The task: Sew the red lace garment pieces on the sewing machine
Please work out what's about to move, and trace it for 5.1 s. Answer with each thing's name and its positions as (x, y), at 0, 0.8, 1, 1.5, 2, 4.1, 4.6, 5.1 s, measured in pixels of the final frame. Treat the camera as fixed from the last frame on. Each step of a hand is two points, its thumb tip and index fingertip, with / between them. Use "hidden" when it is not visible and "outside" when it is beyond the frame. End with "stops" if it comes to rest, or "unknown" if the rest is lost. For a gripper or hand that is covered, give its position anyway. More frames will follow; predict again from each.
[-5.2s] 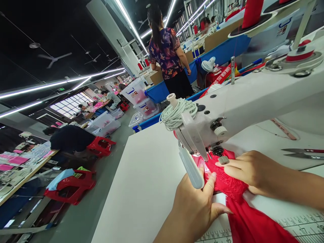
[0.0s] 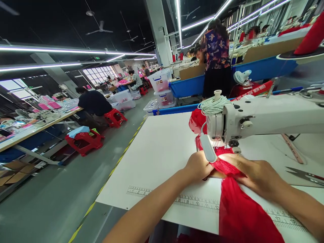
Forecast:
right hand: (237, 167)/(222, 159) (242, 166)/(229, 164) (244, 171)/(228, 171) (239, 175)/(230, 175) (237, 175)/(225, 168) unknown

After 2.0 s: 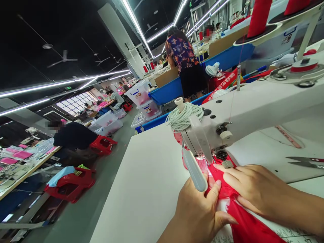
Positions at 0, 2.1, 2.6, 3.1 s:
left hand: (241, 229)/(218, 183) (248, 225)/(217, 177) (239, 211)/(214, 172) (210, 185)/(215, 190)

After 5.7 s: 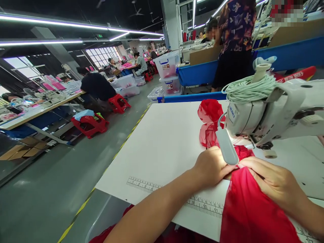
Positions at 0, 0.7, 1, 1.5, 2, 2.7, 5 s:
red lace garment: (242, 175) (240, 169) (241, 169) (240, 171) (242, 172) (240, 172) (240, 175)
left hand: (239, 169)/(231, 168) (247, 183)/(232, 173) (257, 199)/(233, 170) (252, 202)/(234, 167) (261, 204)/(239, 166) (260, 204)/(238, 165) (254, 195)/(232, 156)
right hand: (250, 168)/(241, 169) (256, 169)/(246, 176) (254, 171)/(250, 179) (259, 174)/(248, 177) (256, 174)/(246, 175) (246, 169)/(247, 175) unknown

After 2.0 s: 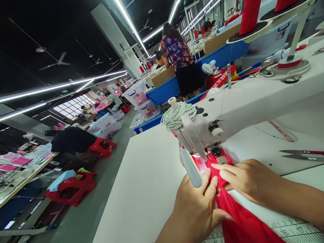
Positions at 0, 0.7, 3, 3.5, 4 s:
left hand: (241, 222)/(217, 177) (241, 221)/(216, 176) (236, 208)/(209, 168) (241, 211)/(211, 170) (235, 204)/(208, 169)
right hand: (234, 177)/(227, 183) (225, 175)/(229, 182) unknown

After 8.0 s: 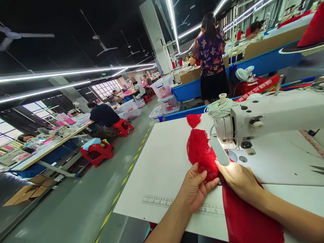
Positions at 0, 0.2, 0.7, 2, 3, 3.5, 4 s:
red lace garment: (211, 166) (215, 170) (209, 161) (232, 177) (234, 175) (235, 180) (232, 169)
left hand: (211, 171)/(205, 164) (210, 168)/(205, 166) (201, 157)/(201, 157) (229, 167)/(222, 163) (226, 164)/(221, 162) (207, 153)/(205, 153) (195, 155)/(200, 151)
right hand: (219, 164)/(224, 175) (226, 165)/(221, 167) (215, 169)/(217, 173) (233, 165)/(236, 171) (238, 164)/(244, 172) (234, 173)/(232, 174) (220, 183)/(217, 173)

